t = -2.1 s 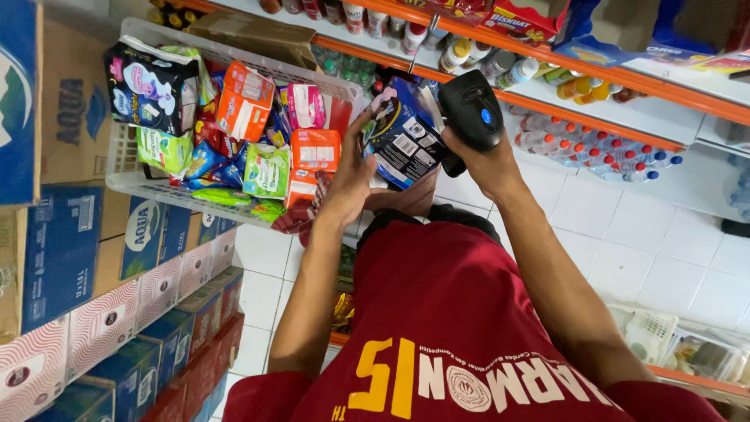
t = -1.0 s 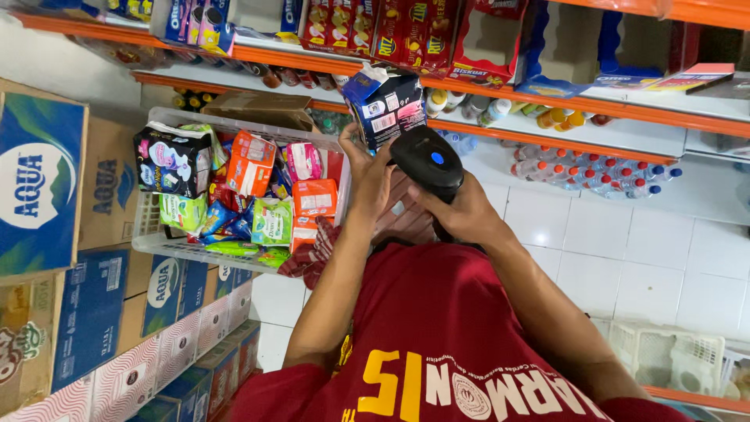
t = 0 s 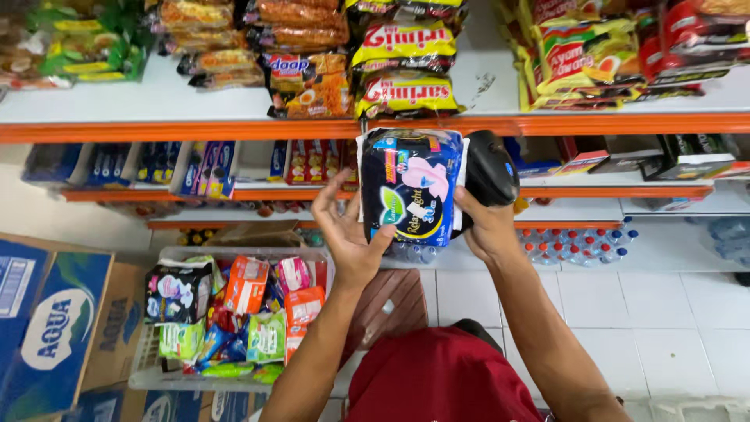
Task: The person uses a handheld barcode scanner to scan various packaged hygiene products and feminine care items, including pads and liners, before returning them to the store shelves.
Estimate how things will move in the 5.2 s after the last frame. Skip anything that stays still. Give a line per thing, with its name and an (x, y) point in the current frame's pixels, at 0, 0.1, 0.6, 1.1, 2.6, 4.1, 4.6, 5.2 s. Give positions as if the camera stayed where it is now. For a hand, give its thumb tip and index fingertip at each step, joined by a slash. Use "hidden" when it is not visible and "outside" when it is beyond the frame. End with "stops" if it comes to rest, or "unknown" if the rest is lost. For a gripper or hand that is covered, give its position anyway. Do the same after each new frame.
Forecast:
black handheld barcode scanner: (490, 169) (500, 166) (653, 119) outside (615, 91) (318, 235) (338, 193) (349, 177)
blue Laurier Relax Night pad pack: (410, 188) (420, 177) (523, 91) outside outside hidden hidden hidden
black Charm Safe Night pad pack: (178, 292) (178, 292) (178, 292) (178, 292) (178, 292) hidden (214, 235) (249, 230)
left hand: (396, 236)/(341, 186) (403, 210)/(363, 173) (506, 144)/(446, 64) outside outside unknown
right hand: (451, 193)/(469, 151) (460, 187)/(477, 148) (589, 122)/(619, 98) outside (614, 60)/(626, 30) (320, 254)/(317, 236) (327, 220)/(333, 211) (333, 205)/(330, 176)

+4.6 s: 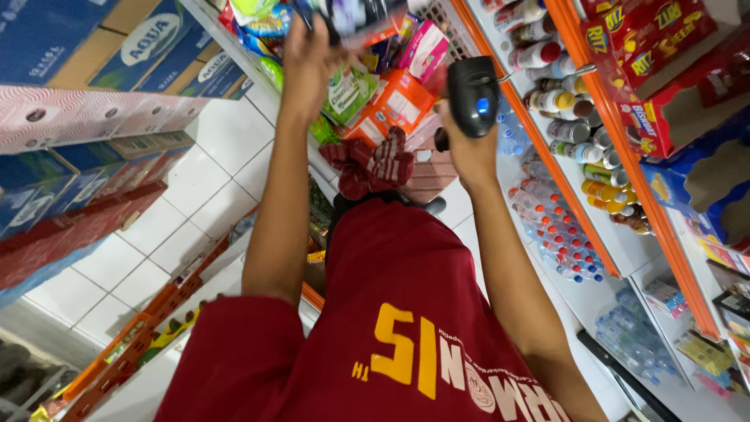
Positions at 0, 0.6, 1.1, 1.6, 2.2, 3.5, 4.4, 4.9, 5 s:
black handheld barcode scanner: (472, 97) (522, 99) (533, 88) (523, 94) (528, 95) (472, 123) (583, 176) (690, 295) (736, 328)
black Charm Safe Night pad pack: (354, 16) (449, 63) (478, 69) (465, 80) (470, 70) (426, 56) (616, 178) outside outside
left hand: (320, 25)/(322, 15) (405, 77)/(404, 47) (441, 113)/(443, 80) (446, 131)/(432, 41) (453, 125)/(427, 38) (415, 97)/(368, 31) (491, 241)/(508, 208) (611, 261)/(625, 195) (646, 274)/(692, 213)
right hand: (437, 113)/(446, 108) (479, 110)/(499, 77) (506, 95)/(512, 78) (499, 99)/(499, 85) (507, 106)/(506, 96) (446, 146)/(455, 134) (569, 193)/(548, 176) (644, 280)/(663, 273) (687, 306)/(705, 302)

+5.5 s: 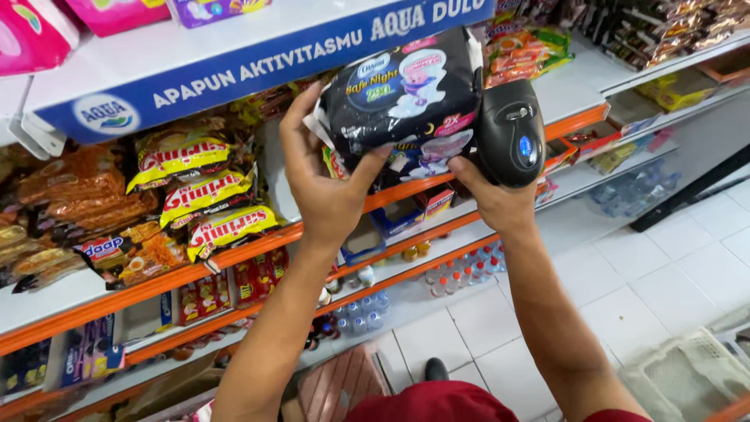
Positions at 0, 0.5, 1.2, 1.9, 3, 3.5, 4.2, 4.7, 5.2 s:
black handheld barcode scanner: (510, 134) outside outside (373, 248) outside outside (219, 388) (291, 352) (376, 317)
black Charm Safe Night pad pack: (398, 103) outside outside hidden hidden hidden hidden hidden hidden
green Daun Sirih liner pack: outside outside outside outside outside outside (213, 409) (280, 376) (353, 355)
left hand: (396, 151)/(319, 87) outside outside (290, 305)/(261, 291) outside outside outside (258, 419)/(246, 384) (316, 376)/(338, 352)
right hand: (450, 166)/(474, 129) outside outside (346, 272)/(338, 242) outside outside (213, 420)/(213, 394) (285, 380)/(281, 366) (364, 346)/(355, 324)

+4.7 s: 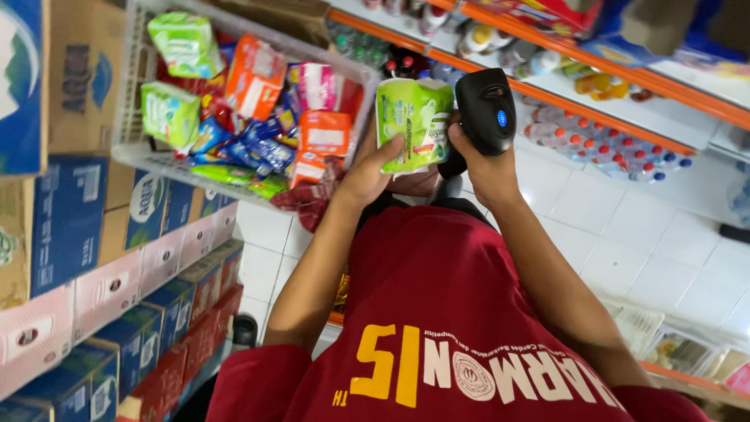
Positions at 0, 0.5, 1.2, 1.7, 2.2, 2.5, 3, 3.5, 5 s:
black handheld barcode scanner: (484, 111) (592, 163) (574, 155) (496, 121) (451, 90) (470, 108) (485, 122) (459, 143) (553, 114)
green Daun Sirih liner pack: (412, 124) (541, 188) (560, 185) (393, 121) (345, 81) (380, 61) (437, 5) outside (497, 75)
left hand: (404, 140)/(401, 99) (457, 157)/(487, 156) (489, 198)/(467, 145) (406, 155)/(359, 86) (351, 130)/(351, 65) (372, 112)/(360, 54) (416, 92)/(416, 24) (440, 68)/(471, 4) (451, 116)/(463, 50)
right hand: (451, 132)/(457, 115) (549, 177)/(559, 149) (539, 169)/(551, 153) (460, 137)/(466, 120) (402, 112)/(420, 85) (416, 112)/(436, 103) (447, 138)/(451, 134) (423, 168)/(432, 166) (491, 133)/(529, 94)

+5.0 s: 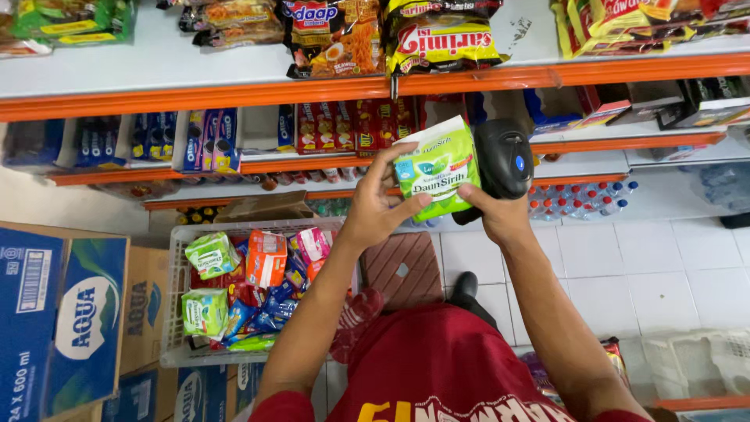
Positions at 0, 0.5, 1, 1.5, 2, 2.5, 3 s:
black handheld barcode scanner: (502, 161) (477, 131) (457, 25) outside outside (301, 54) (329, 227)
green Daun Sirih liner pack: (437, 171) (406, 144) (348, 7) outside outside hidden hidden
left hand: (425, 198)/(413, 151) (402, 178)/(369, 122) (347, 65)/outside outside outside (236, 35)/(223, 12) (279, 275)/(270, 269)
right hand: (463, 193)/(478, 154) (443, 172)/(456, 116) (410, 73)/(422, 29) outside outside (322, 68)/(317, 25) (329, 248)/(333, 235)

